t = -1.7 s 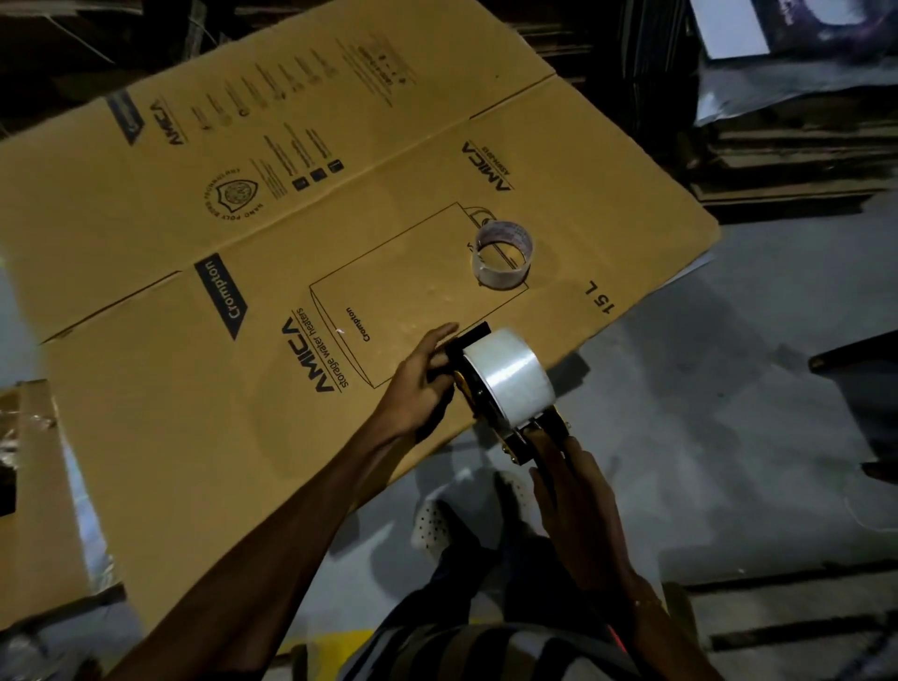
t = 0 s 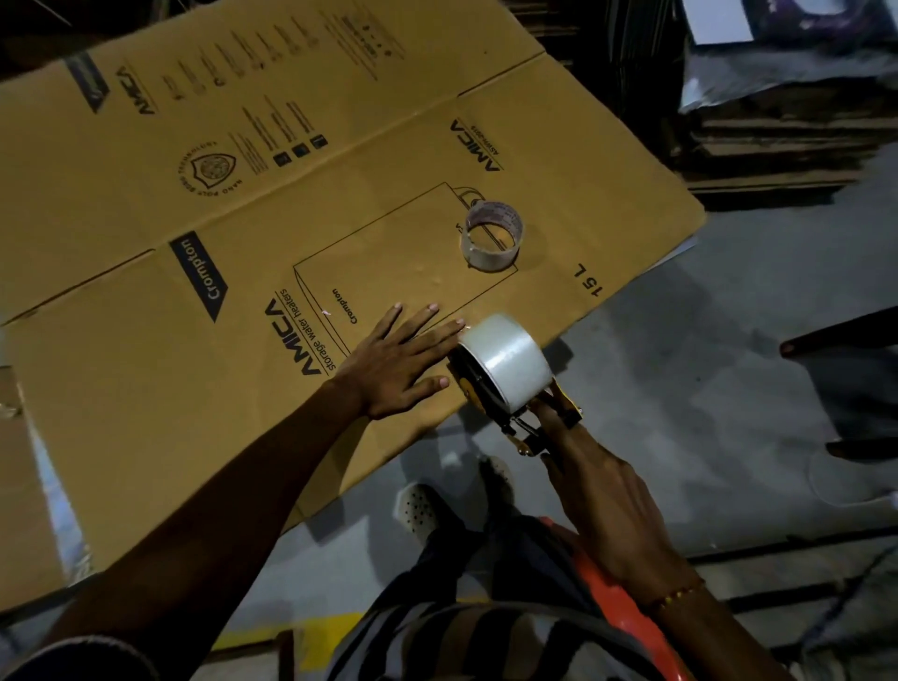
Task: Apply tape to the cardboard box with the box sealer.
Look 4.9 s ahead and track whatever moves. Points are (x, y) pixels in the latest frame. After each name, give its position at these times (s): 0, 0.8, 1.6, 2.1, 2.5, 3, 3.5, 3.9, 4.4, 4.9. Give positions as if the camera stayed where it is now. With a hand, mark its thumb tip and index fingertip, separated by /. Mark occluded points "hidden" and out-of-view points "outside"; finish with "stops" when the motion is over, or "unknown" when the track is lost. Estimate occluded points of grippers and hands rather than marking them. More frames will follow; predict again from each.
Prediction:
yellow and black tape dispenser with clear tape roll: (511, 383) (539, 404) (611, 445) (571, 386) (581, 268) (580, 190) (560, 176) (451, 120) (342, 176) (343, 173)
left hand: (446, 377)/(459, 333) (475, 359)/(474, 317) (494, 357)/(492, 343) (513, 319)/(522, 342) (523, 228)/(525, 230) (510, 170)/(518, 163) (519, 216)/(454, 200) (455, 212)/(394, 208) (328, 247)/(279, 242) (295, 225)/(257, 202)
right hand: (550, 470)/(537, 398) (551, 476)/(554, 435) (644, 490)/(651, 524) (613, 447)/(617, 478) (611, 324)/(612, 289) (618, 235)/(618, 206) (598, 216)/(600, 184) (491, 155)/(488, 122) (391, 203)/(392, 170) (394, 192)/(391, 158)

